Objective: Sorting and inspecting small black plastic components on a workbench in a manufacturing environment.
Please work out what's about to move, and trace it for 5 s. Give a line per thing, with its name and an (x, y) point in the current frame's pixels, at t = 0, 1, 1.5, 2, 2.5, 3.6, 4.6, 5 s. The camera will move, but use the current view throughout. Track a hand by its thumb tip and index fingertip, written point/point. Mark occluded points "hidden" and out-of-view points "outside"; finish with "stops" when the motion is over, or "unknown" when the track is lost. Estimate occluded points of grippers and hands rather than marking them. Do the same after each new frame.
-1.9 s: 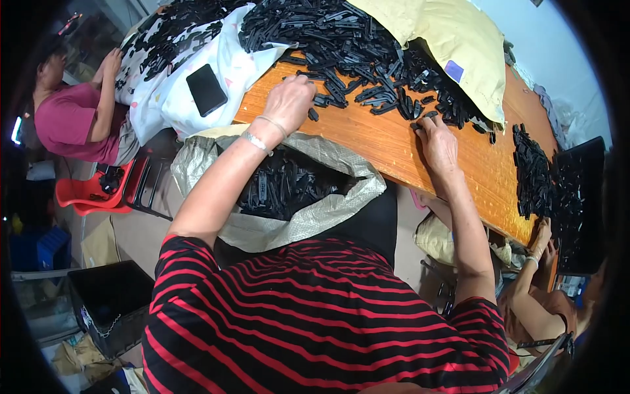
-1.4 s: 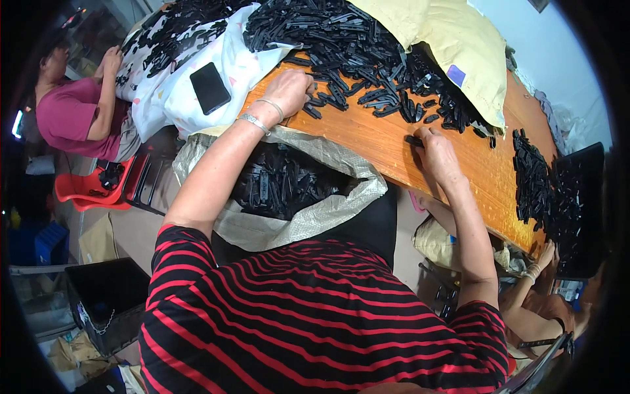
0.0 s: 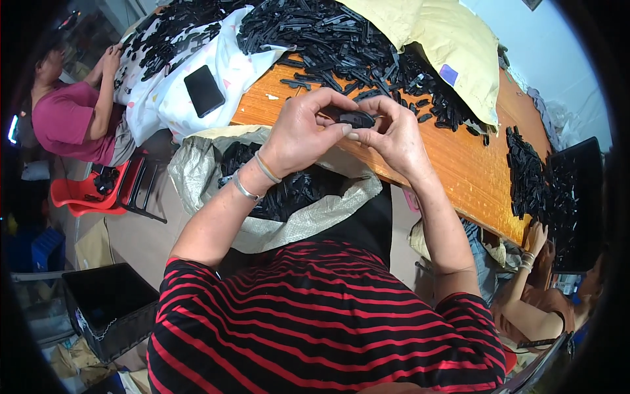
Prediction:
long black plastic clip piece: (307, 111) (307, 111) (303, 111) (303, 98) (353, 110) (351, 119) (342, 111) hidden
short black plastic clip piece: hidden hidden hidden (396, 103) (377, 102) (362, 117) (345, 114) hidden
left hand: (349, 127)/(353, 109) (269, 162)/(276, 151) (293, 111)/(298, 102) (302, 110)/(295, 99) (362, 118)/(352, 94) (351, 121)/(353, 109) (349, 123)/(349, 107) (298, 147)/(295, 149)
right hand: (355, 129)/(360, 111) (384, 130)/(387, 125) (396, 114)/(402, 108) (395, 111)/(398, 98) (374, 102)/(380, 90) (362, 124)/(364, 118) (342, 128)/(351, 116) (324, 161)/(330, 151)

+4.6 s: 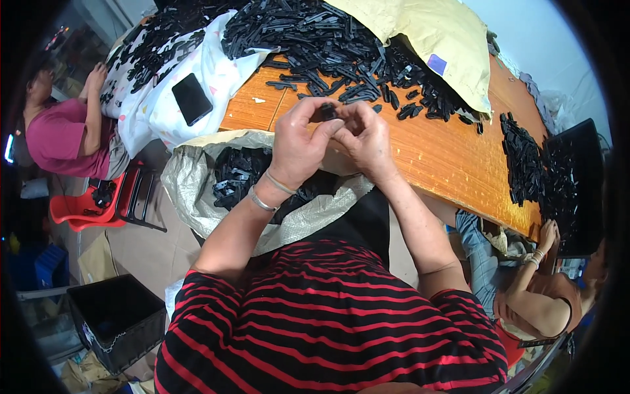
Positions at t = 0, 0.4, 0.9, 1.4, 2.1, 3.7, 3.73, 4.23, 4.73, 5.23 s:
long black plastic clip piece: hidden (373, 112) (372, 111) (369, 105) (350, 115) (341, 103) (342, 103) hidden hidden hidden
short black plastic clip piece: hidden hidden (391, 95) (391, 102) (372, 124) (349, 107) (351, 107) hidden hidden hidden
short black plastic clip piece: hidden hidden hidden hidden hidden hidden hidden (410, 109) (405, 116) (401, 122)
left hand: (336, 121)/(335, 105) (286, 148)/(284, 150) (369, 117)/(363, 108) (369, 113)/(359, 106) (358, 118)/(349, 113) (358, 110)/(355, 95) (359, 110)/(356, 96) (304, 154)/(302, 159) (307, 104)/(309, 96) (311, 110)/(311, 100)
right hand: (330, 126)/(338, 114) (314, 161)/(319, 151) (391, 99)/(397, 94) (400, 101)/(401, 102) (376, 126)/(382, 120) (352, 117)/(355, 106) (353, 117)/(356, 106) (373, 131)/(379, 130) (397, 120)/(401, 115) (401, 121)/(408, 117)

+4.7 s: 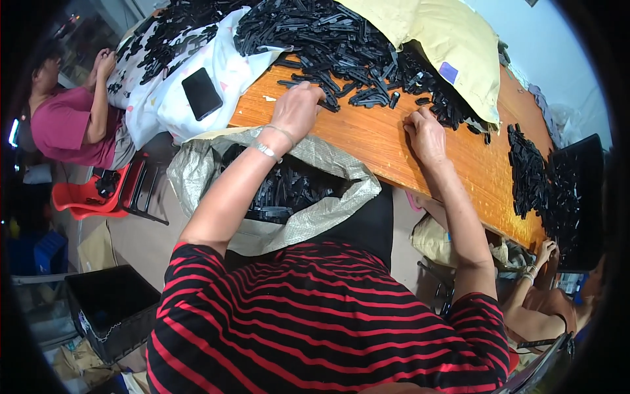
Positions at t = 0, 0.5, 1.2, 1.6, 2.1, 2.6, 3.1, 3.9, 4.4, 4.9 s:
long black plastic clip piece: (328, 105) (329, 108) (352, 121) (349, 119) (345, 120) (350, 115) hidden hidden hidden hidden
short black plastic clip piece: (415, 122) (410, 129) (383, 117) (363, 122) (362, 125) (364, 120) hidden hidden hidden hidden
long black plastic clip piece: hidden hidden hidden hidden hidden hidden (331, 94) (330, 94) (349, 110) (346, 101)
short black plastic clip piece: (394, 99) (394, 99) (394, 99) (394, 99) (394, 99) (394, 99) (394, 99) (388, 106) (361, 112) (358, 105)
left hand: (318, 105)/(321, 97) (322, 111)/(322, 102) (350, 125)/(351, 114) (353, 125)/(356, 114) (355, 127)/(356, 114) (354, 122)/(355, 100) (292, 159)/(293, 162) (328, 93)/(332, 86) (350, 112)/(352, 103) (352, 111)/(352, 101)
right hand: (407, 126)/(410, 122) (410, 127)/(417, 124) (386, 126)/(391, 116) (367, 128)/(367, 115) (361, 133)/(365, 119) (351, 128)/(359, 119) (374, 127)/(376, 125) (393, 111)/(394, 102) (361, 118)/(362, 110) (362, 112)/(363, 100)

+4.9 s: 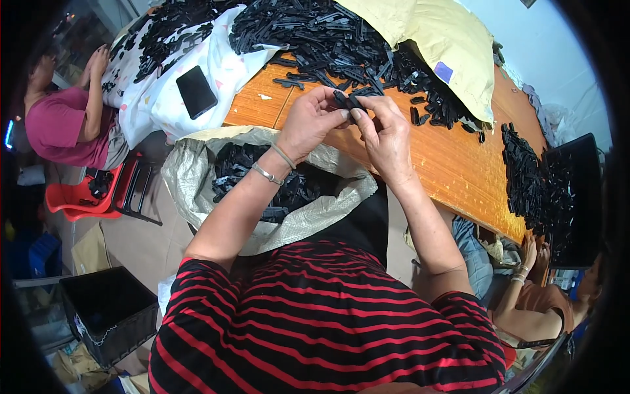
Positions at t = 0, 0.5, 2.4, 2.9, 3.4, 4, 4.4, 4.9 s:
long black plastic clip piece: hidden hidden (366, 109) (360, 117) (359, 115) (353, 119) (348, 126) (323, 145)
short black plastic clip piece: hidden hidden (397, 126) (389, 116) (379, 116) (374, 125) (364, 132) (335, 151)
left hand: (348, 111)/(348, 100) (351, 111)/(348, 95) (354, 110)/(363, 102) (360, 122)/(363, 114) (363, 125)/(364, 112) (365, 122)/(366, 101) (361, 132)/(363, 107) (327, 144)/(336, 132)
right hand: (358, 111)/(359, 100) (352, 116)/(357, 100) (401, 134)/(397, 121) (396, 124)/(393, 111) (380, 124)/(381, 109) (366, 127)/(367, 113) (354, 142)/(368, 136) (344, 168)/(349, 148)

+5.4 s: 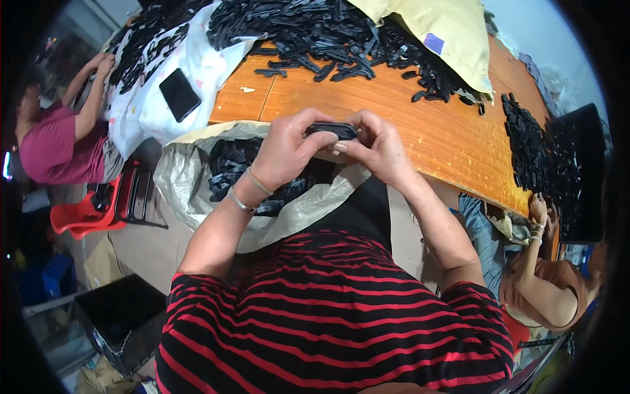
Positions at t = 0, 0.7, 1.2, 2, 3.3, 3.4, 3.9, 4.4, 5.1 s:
short black plastic clip piece: (418, 96) (418, 96) (409, 96) (396, 119) (366, 107) (363, 107) (359, 105) (369, 98) (360, 94)
left hand: (331, 137)/(329, 125) (279, 176)/(284, 162) (341, 78)/(338, 71) (343, 105)/(336, 96) (359, 109)/(354, 98) (357, 106)/(352, 93) (353, 104)/(342, 84) (355, 104)/(342, 79) (357, 101)/(340, 69)
right hand: (340, 145)/(344, 131) (403, 117)/(404, 113) (415, 102)/(415, 95) (398, 109)/(415, 121) (372, 107)/(373, 98) (370, 109)/(372, 98) (370, 110)/(366, 93) (367, 107)/(370, 91) (363, 100)/(362, 83)

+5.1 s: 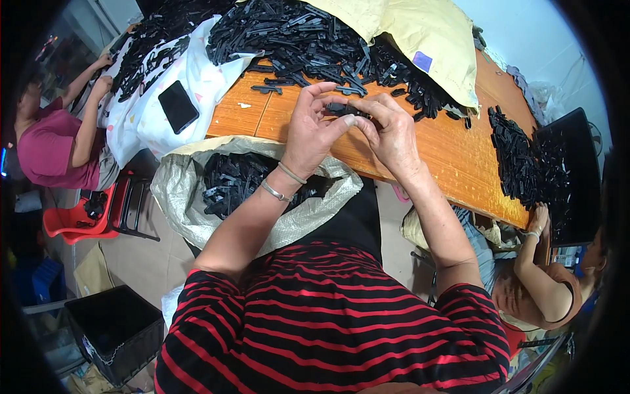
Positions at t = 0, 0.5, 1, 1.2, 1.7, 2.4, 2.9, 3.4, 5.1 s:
long black plastic clip piece: (338, 107) (339, 105) (328, 106) (327, 104) (329, 102) (337, 108) (307, 128) hidden hidden
short black plastic clip piece: (353, 111) (354, 110) (344, 108) (346, 108) (344, 107) (349, 115) (321, 135) hidden hidden
short black plastic clip piece: (398, 93) (398, 93) (398, 93) (398, 93) (398, 93) (398, 93) (398, 93) (397, 93) (340, 101)
left hand: (350, 117)/(335, 87) (345, 112)/(331, 77) (336, 115)/(335, 96) (335, 112)/(335, 96) (335, 107)/(335, 89) (344, 118)/(339, 93) (318, 127)/(320, 126) (332, 104)/(337, 95) (333, 106)/(335, 90)
right hand: (356, 117)/(355, 101) (344, 120)/(349, 101) (346, 117)/(344, 106) (352, 115)/(349, 103) (349, 116)/(345, 100) (340, 124)/(345, 109) (313, 151)/(326, 143) (398, 103)/(397, 99) (345, 107)/(345, 95)

